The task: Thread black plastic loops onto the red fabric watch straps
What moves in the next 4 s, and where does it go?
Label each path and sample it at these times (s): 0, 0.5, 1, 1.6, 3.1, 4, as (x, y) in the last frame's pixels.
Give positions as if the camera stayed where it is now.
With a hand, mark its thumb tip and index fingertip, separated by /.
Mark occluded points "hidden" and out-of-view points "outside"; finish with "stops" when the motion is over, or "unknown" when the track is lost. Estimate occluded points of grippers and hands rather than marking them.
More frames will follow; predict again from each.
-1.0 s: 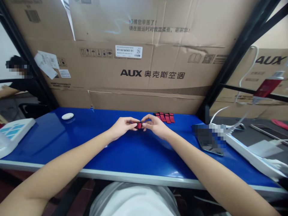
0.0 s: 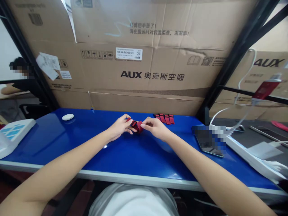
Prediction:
left hand: (135, 120)/(131, 120) (140, 127)/(140, 124) (141, 129)/(141, 123) (141, 128)/(137, 122) (136, 127)/(135, 124) (132, 134)/(134, 132)
right hand: (141, 126)/(142, 128) (141, 129)/(142, 132) (140, 127)/(141, 128) (139, 130)/(139, 120) (142, 130)/(140, 127) (141, 130)/(139, 123)

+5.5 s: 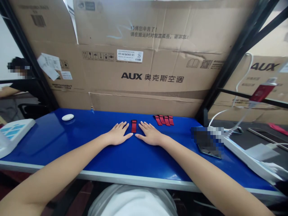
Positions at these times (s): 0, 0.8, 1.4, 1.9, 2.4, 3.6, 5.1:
red fabric watch strap: (134, 127) (137, 131) (137, 133) (138, 132) (141, 127) (131, 129) hidden
red fabric watch strap: (158, 120) (158, 120) (158, 120) (158, 120) (158, 120) (158, 120) (145, 127)
left hand: (133, 134)/(129, 124) (137, 137)/(136, 134) (139, 137)/(141, 131) (138, 136)/(140, 131) (138, 135)/(139, 129) (136, 121)/(134, 132) (127, 123)/(123, 119)
right hand: (136, 135)/(139, 124) (142, 132)/(140, 127) (143, 133)/(144, 131) (142, 130)/(146, 132) (148, 124)/(150, 126) (141, 124)/(140, 125) (152, 126)/(146, 122)

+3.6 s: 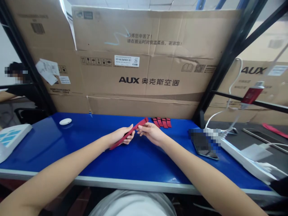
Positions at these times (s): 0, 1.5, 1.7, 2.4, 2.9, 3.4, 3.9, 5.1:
red fabric watch strap: (129, 133) hidden (116, 123) (113, 131) (110, 130) stops
red fabric watch strap: (156, 122) (143, 130) (140, 129) (138, 130) (138, 134) (138, 132) (138, 133) (151, 134)
left hand: (134, 124)/(132, 135) (125, 126)/(121, 123) (118, 128)/(116, 126) (112, 126)/(115, 122) (141, 140)/(141, 134) (141, 138)/(139, 132) (139, 138)/(138, 132) (136, 129)/(135, 137)
right hand: (138, 127)/(138, 128) (150, 129)/(144, 125) (148, 130)/(144, 128) (145, 133)/(146, 129) (140, 138)/(141, 133) (139, 129)/(142, 131) (139, 129)/(142, 132) (153, 114)/(156, 117)

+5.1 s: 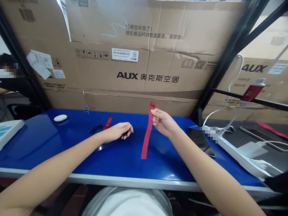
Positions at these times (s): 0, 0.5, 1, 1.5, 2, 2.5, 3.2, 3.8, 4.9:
red fabric watch strap: (148, 131) (113, 130) (112, 125) stops
red fabric watch strap: hidden hidden (154, 121) (143, 128) (137, 134) (135, 132) (149, 119) (129, 132) (114, 127)
black plastic loop: hidden hidden hidden hidden hidden hidden hidden (125, 157) (121, 148)
left hand: (133, 126)/(132, 134) (116, 120)/(112, 124) (103, 120)/(99, 121) (129, 127)/(128, 123) (140, 138)/(140, 134) (138, 136)/(140, 131) (136, 135)/(133, 140) (132, 126)/(129, 131) (125, 145)/(121, 145)
right hand: (150, 111)/(154, 114) (148, 123)/(149, 121) (147, 129)/(147, 127) (150, 127)/(147, 125) (139, 132)/(141, 131) (140, 131)/(142, 132) (157, 106)/(158, 109) (136, 126)/(138, 125) (145, 130)/(142, 131)

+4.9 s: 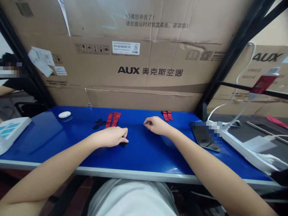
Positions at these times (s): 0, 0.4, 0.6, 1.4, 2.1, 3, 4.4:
red fabric watch strap: (166, 116) (166, 116) (166, 116) (149, 120) (136, 125) (143, 120) hidden
black plastic loop: (124, 143) (121, 137) hidden hidden hidden hidden hidden
left hand: (128, 140)/(124, 140) (125, 142)/(121, 139) (110, 129)/(102, 129) (124, 119)/(123, 115) (139, 128)/(138, 125) (141, 130)/(141, 125) unknown
right hand: (147, 126)/(144, 126) (147, 126)/(145, 127) (147, 126)/(145, 127) (145, 125)/(143, 120) (141, 127)/(140, 124) (148, 118)/(150, 120) (149, 116)/(148, 116)

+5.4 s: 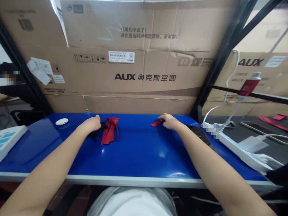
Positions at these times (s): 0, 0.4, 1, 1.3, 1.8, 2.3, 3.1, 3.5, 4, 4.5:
red fabric watch strap: (158, 122) (144, 125) (136, 127) (138, 126) (135, 129) (142, 117) (145, 125) (148, 129) (138, 128) (138, 124)
black plastic loop: hidden hidden hidden hidden hidden hidden (126, 126) (128, 124) (133, 127) hidden
left hand: (99, 125)/(98, 121) (130, 125)/(129, 121) (140, 132)/(141, 124) (141, 132)/(141, 124) (138, 133)/(138, 127) (138, 130)/(139, 132) (128, 128)/(129, 127) (131, 124)/(130, 122) (135, 126)/(135, 123) (125, 126)/(125, 126)
right hand: (165, 123)/(158, 118) (151, 129)/(151, 124) (141, 131)/(140, 128) (143, 128)/(143, 127) (139, 127)/(142, 128) (147, 114)/(146, 115) (149, 122)/(149, 120) (141, 129)/(141, 128) (139, 127)/(139, 129) (138, 123)/(139, 125)

